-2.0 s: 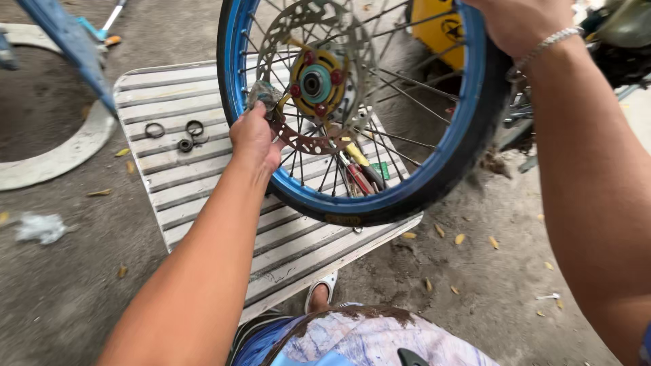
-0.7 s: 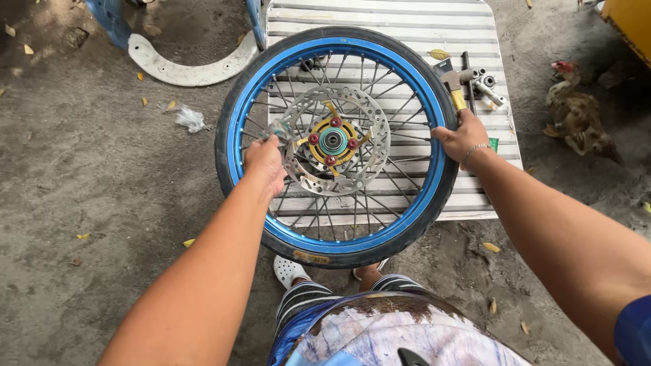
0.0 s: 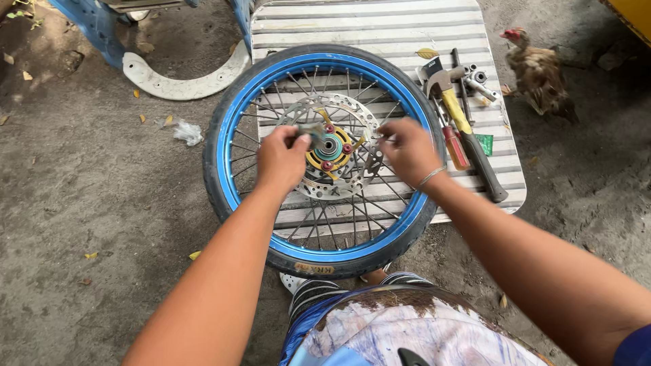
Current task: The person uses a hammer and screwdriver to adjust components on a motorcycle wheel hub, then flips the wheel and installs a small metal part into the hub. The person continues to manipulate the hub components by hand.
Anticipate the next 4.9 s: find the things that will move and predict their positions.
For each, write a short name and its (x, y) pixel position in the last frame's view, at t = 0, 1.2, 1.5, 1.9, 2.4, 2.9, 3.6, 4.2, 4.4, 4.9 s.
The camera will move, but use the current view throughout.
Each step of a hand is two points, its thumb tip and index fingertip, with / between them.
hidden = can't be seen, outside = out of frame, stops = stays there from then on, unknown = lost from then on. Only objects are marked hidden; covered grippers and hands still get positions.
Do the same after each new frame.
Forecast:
small crumpled grey-green rag: (310, 134) (340, 146) (341, 147) (343, 149) (345, 151) (345, 151) (343, 155) (344, 155) stops
left hand: (305, 140)/(298, 138) (334, 157)/(339, 134) (335, 159)/(340, 135) (337, 161)/(339, 145) (341, 164)/(341, 148) (343, 167)/(342, 151) stops
right hand: (383, 140)/(383, 131) (350, 158)/(352, 148) (350, 155)/(352, 153) (351, 153)/(354, 152) (353, 153)/(358, 150) stops

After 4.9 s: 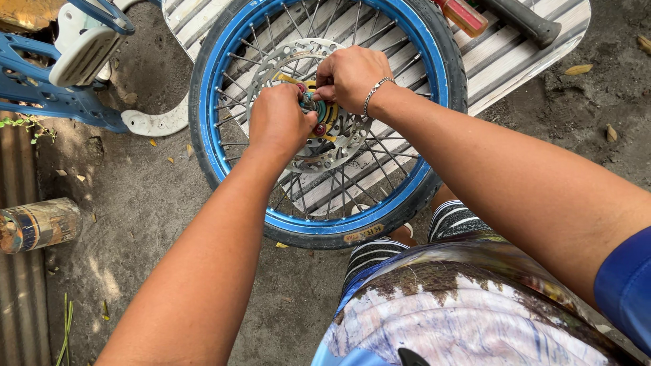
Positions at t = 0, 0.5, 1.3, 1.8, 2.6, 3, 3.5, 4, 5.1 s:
small crumpled grey-green rag: (309, 100) (309, 99) (308, 98) (308, 99) (309, 100) (309, 98) (292, 106) (237, 113) (243, 113)
left hand: (314, 118)/(300, 97) (314, 117)/(302, 91) (316, 120)/(301, 93) (316, 121)/(303, 95) (318, 122)/(302, 94) (315, 119)/(301, 95) (302, 109)/(270, 95) (226, 125)/(216, 112) (247, 126)/(249, 116)
right hand: (312, 98)/(323, 87) (312, 98)/(323, 87) (313, 98)/(323, 88) (313, 100)/(323, 88) (314, 99)/(324, 89) (313, 98)/(320, 87) (302, 94)/(307, 102) (257, 103)/(258, 105) (263, 79)/(262, 102)

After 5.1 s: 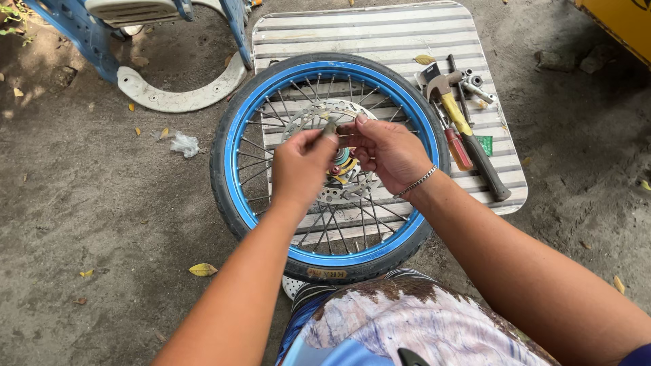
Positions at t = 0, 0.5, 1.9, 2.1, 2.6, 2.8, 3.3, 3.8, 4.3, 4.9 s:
small crumpled grey-green rag: (330, 129) (342, 140) (339, 157) (342, 161) (343, 167) (345, 172) (349, 171) (339, 160) (345, 142) (354, 140)
left hand: (330, 139)/(328, 134) (330, 139)/(349, 142) (340, 167)/(331, 161) (341, 168)/(328, 167) (333, 165)/(332, 165) (336, 169)/(331, 169) (353, 174)/(338, 169) (348, 168)/(332, 160) (345, 151)/(338, 135) (352, 149)/(353, 130)
right hand: (361, 118)/(347, 131) (363, 132)/(355, 137) (349, 173)/(349, 156) (350, 174)/(349, 154) (352, 180)/(350, 165) (355, 184)/(355, 171) (360, 187)/(354, 168) (368, 173)/(357, 160) (372, 150)/(369, 146) (365, 148)/(363, 136)

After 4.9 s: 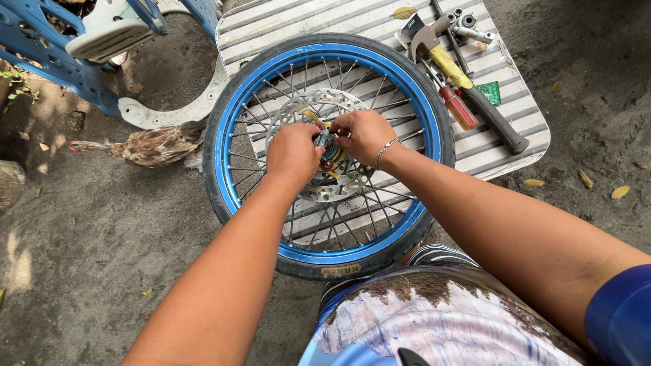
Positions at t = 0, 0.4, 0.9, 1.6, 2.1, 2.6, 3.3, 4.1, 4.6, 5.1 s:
small crumpled grey-green rag: (323, 139) (327, 142) (327, 142) (327, 143) (329, 140) (330, 139) (330, 142) (334, 139) stops
left hand: (323, 151)/(320, 130) (331, 159)/(321, 135) (323, 152)/(322, 136) (326, 152)/(324, 132) (330, 152)/(324, 147) (326, 151)/(322, 137) (327, 153)/(328, 136) stops

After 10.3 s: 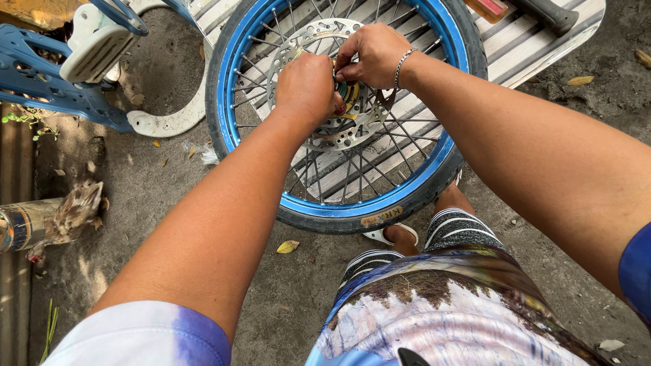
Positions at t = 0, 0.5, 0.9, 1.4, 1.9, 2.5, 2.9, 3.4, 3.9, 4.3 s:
small crumpled grey-green rag: (336, 79) (335, 79) (335, 78) (314, 93) (309, 70) (309, 70) (309, 70) (314, 65) (331, 55) (324, 51)
left hand: (337, 106)/(326, 86) (335, 101)/(324, 84) (327, 93)/(323, 85) (328, 108)/(302, 80) (250, 113)/(221, 98) (211, 94)/(192, 115) (222, 95)/(202, 112) (219, 55)/(204, 54) (248, 3)/outside (247, 4)/outside
right hand: (341, 78)/(341, 68) (341, 78)/(339, 68) (339, 81)/(337, 71) (333, 89)/(329, 80) (348, 57)/(347, 36) outside outside (331, 49)/(335, 14) (341, 82)/(337, 50) (337, 72)/(336, 45)

